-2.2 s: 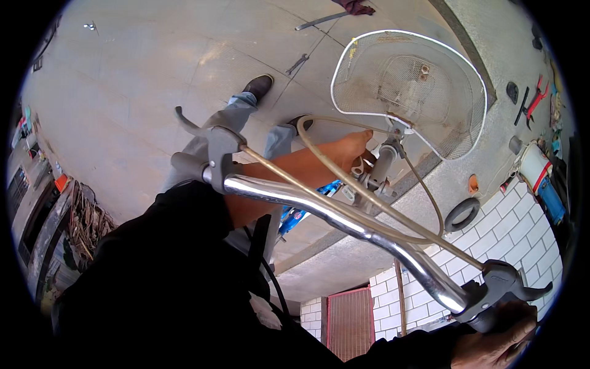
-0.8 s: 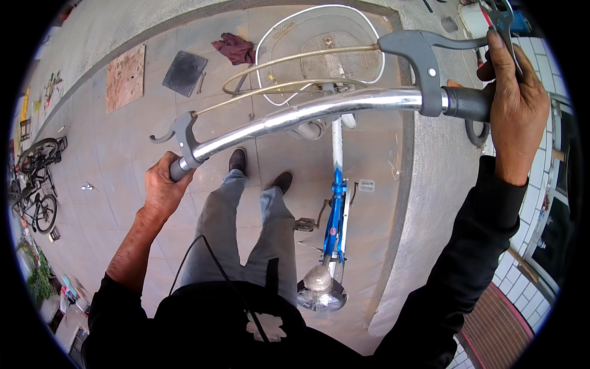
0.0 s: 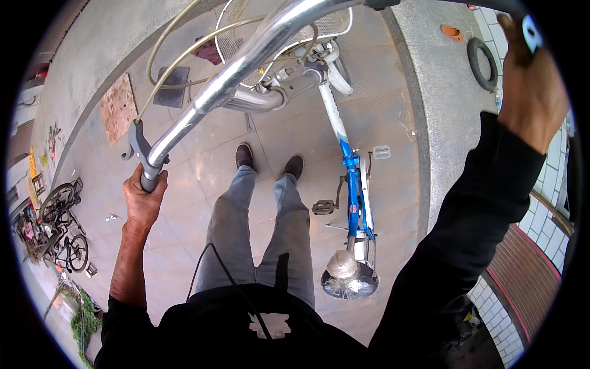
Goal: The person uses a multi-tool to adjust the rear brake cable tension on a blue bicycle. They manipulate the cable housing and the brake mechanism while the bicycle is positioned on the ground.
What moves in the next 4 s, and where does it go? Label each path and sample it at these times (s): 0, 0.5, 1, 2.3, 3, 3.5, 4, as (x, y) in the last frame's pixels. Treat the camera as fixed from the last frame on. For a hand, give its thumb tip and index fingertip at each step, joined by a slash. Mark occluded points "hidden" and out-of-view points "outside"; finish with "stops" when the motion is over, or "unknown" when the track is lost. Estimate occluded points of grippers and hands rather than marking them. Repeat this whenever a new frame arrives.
blue and white folding bicycle: (351, 162) (355, 157) (343, 141) (355, 151) stops
flat silver multi-hole wrench: (391, 56) (375, 99) (341, 72) (318, 102) (299, 95) (294, 92) (294, 97)
left hand: (163, 174)/(159, 165) (157, 183)/(154, 182) (151, 184)/(144, 184) (156, 184)/(150, 185) stops

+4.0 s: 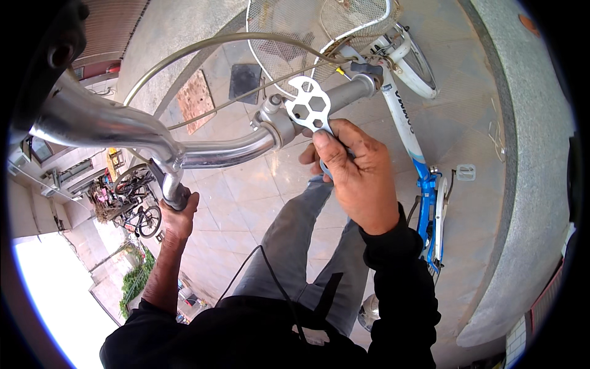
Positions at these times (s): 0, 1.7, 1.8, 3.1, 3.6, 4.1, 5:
blue and white folding bicycle: (427, 184) (396, 264) (394, 263) (409, 220) (410, 221) (361, 300) (357, 303)
flat silver multi-hole wrench: (320, 126) (401, 348) (404, 345) (428, 344) (430, 343) (432, 342) (423, 345)
left hand: (196, 195)/(190, 197) (166, 186)/(156, 181) (165, 182)/(157, 175) unknown
right hand: (319, 138)/(312, 143) (405, 344)/(404, 345) (407, 345)/(405, 345) (424, 341)/(426, 337) (427, 340)/(429, 337) (427, 340)/(429, 337) (420, 343)/(423, 343)

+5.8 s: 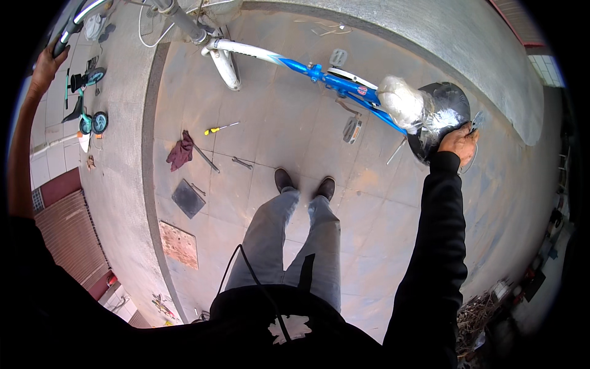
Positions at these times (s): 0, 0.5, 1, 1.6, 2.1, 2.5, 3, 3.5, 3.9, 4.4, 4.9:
blue and white folding bicycle: (315, 72) (313, 57) (305, 60) (336, 76) (359, 78) (363, 88) (320, 75) (319, 73) (314, 70) stops
flat silver multi-hole wrench: (476, 124) (474, 126) (473, 126) (471, 121) (470, 119) (468, 119) (431, 170) (500, 83) (425, 114) (371, 202) (376, 207)
right hand: (468, 124)/(473, 129) (469, 130)/(472, 131) (469, 129)/(472, 132) (467, 124)/(469, 126) (463, 122)/(465, 123) (464, 123)/(464, 123) (427, 166)/(421, 165) (494, 73)/(476, 65) (423, 106)/(405, 103) (371, 194)/(361, 195) (371, 206)/(361, 206)

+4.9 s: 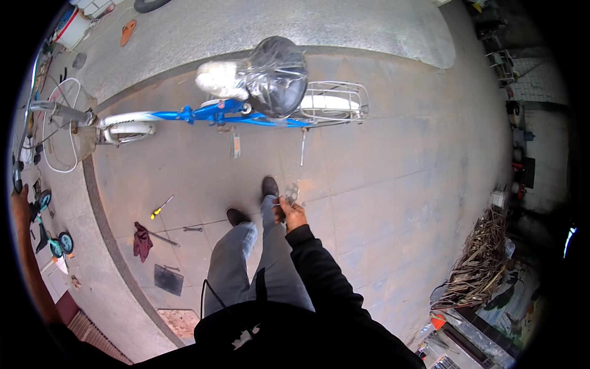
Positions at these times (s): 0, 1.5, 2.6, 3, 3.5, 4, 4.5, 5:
blue and white folding bicycle: (187, 114) (146, 80) (173, 58) (182, 33) (185, 7) (203, 15) (193, 0) (188, 18)
flat silver multi-hole wrench: (289, 197) hidden hidden hidden outside outside outside outside
left hand: (23, 181)/(21, 186) (29, 198)/(24, 202) (37, 227)/(34, 234) (36, 227)/(36, 235) unknown
right hand: (283, 199)/(275, 204) (324, 67)/(308, 77) (311, 50)/(298, 61) (308, 10)/(296, 19) outside outside outside/(310, 1) outside/(311, 4)

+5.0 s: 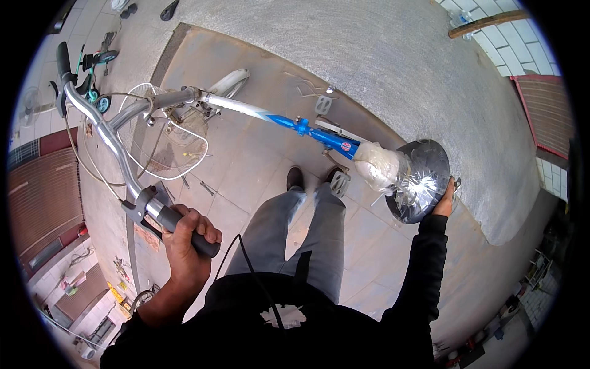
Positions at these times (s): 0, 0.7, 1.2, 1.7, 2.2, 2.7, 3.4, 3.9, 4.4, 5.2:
blue and white folding bicycle: (301, 126) (295, 122) (299, 114) (295, 107) (286, 124) (299, 110) (296, 109) (285, 108) (267, 122) (283, 164)
flat silver multi-hole wrench: (457, 184) (459, 192) (457, 194) (457, 199) (465, 194) (458, 197) (460, 193) (464, 210) (468, 205) (475, 186)
left hand: (193, 215)/(187, 220) (143, 197)/(135, 197) (88, 143)/(86, 140) (78, 92)/(78, 74) (85, 57)/(88, 38) (81, 110)/(77, 97) (164, 192)/(158, 196) (144, 173)/(139, 175) (112, 140)/(109, 139) (97, 110)/(100, 100)
right hand: (453, 182)/(442, 175) (455, 188)/(442, 181) (453, 192)/(444, 185) (454, 197)/(447, 190) (458, 188)/(447, 181) (454, 198)/(445, 190) (454, 198)/(447, 190) (454, 206)/(452, 198) (460, 200)/(455, 191) (466, 177)/(459, 168)

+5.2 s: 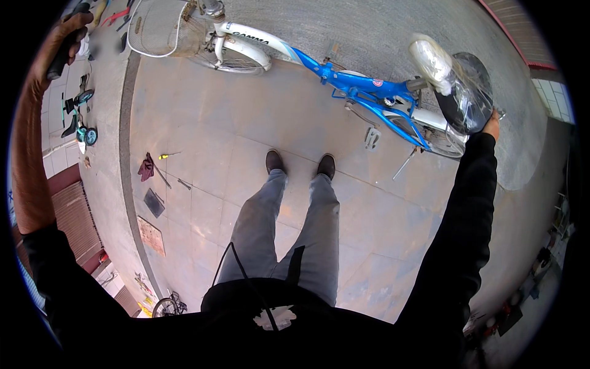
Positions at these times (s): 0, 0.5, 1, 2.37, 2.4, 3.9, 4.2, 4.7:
blue and white folding bicycle: (327, 73) (338, 80) (342, 83) (330, 75) (331, 75) (335, 60) (333, 62) (331, 68)
flat silver multi-hole wrench: (501, 115) (477, 137) (374, 236) (322, 227) (322, 226) (337, 199) (329, 196) (322, 188)
right hand: (491, 107)/(481, 101) (468, 130)/(457, 139) (364, 226)/(358, 231) (315, 224)/(310, 227) (315, 224)/(309, 227) (329, 195)/(324, 200) (321, 192)/(316, 197) (314, 185)/(308, 190)

